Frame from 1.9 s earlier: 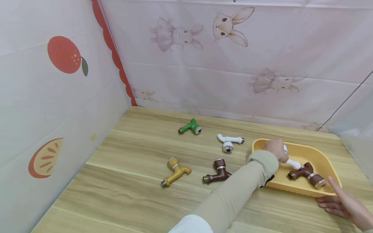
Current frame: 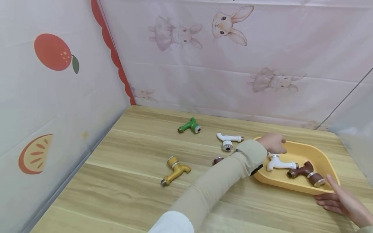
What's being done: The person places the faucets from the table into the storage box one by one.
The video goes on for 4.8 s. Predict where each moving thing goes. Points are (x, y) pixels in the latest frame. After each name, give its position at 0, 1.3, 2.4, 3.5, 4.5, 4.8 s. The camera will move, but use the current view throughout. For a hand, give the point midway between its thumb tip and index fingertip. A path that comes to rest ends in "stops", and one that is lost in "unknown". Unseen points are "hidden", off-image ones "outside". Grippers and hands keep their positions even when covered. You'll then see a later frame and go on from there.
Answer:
left hand: (284, 147) (263, 145) (232, 142) (198, 139) (182, 150) (178, 152)

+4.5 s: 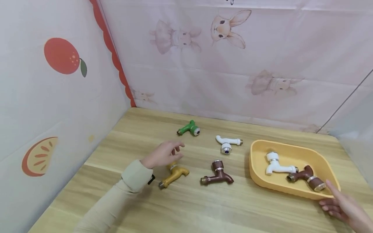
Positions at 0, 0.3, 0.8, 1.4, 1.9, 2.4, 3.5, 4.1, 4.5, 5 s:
yellow faucet: (175, 173) (175, 173) (175, 173) (175, 172) (175, 173) (178, 169) (196, 154) (205, 147) (209, 143) (216, 142)
left hand: (181, 152) (176, 153) (174, 158) (170, 164) (172, 163) (174, 160) (190, 148) (197, 142) (201, 139) (208, 136)

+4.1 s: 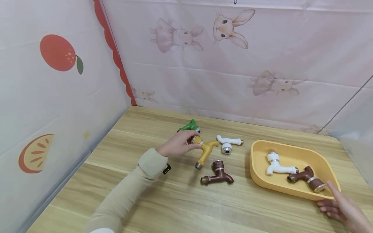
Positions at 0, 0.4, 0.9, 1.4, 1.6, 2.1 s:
yellow faucet: (206, 148) (210, 144) (217, 142) (231, 140) (236, 139) (245, 136)
left hand: (198, 141) (202, 139) (209, 137) (223, 134) (228, 133) (236, 131)

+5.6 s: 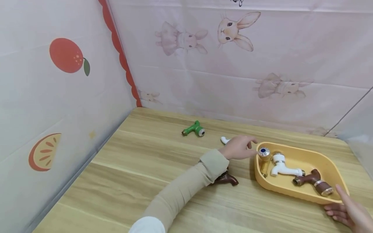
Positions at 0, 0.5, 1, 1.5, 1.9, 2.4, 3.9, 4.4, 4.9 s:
left hand: (255, 148) (245, 149) (235, 150) (226, 151) (219, 153) (214, 157) (217, 174) (217, 176) (220, 169)

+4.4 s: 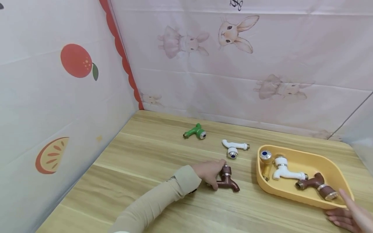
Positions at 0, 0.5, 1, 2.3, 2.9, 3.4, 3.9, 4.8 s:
brown faucet: (226, 181) (230, 175) (235, 164) (273, 157) (284, 158) (292, 158) (300, 156) (307, 168)
left hand: (219, 177) (222, 171) (227, 160) (263, 152) (275, 153) (284, 151) (292, 149) (297, 164)

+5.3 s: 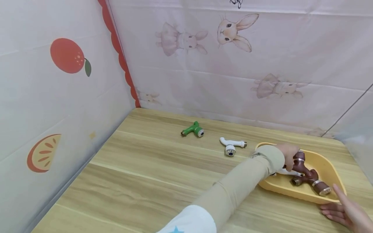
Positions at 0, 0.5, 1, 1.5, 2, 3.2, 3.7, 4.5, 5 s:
brown faucet: (300, 165) (291, 167) stops
left hand: (289, 164) (284, 167) (295, 162) (300, 162) (293, 158) (263, 149) (248, 147) (231, 142) (229, 145)

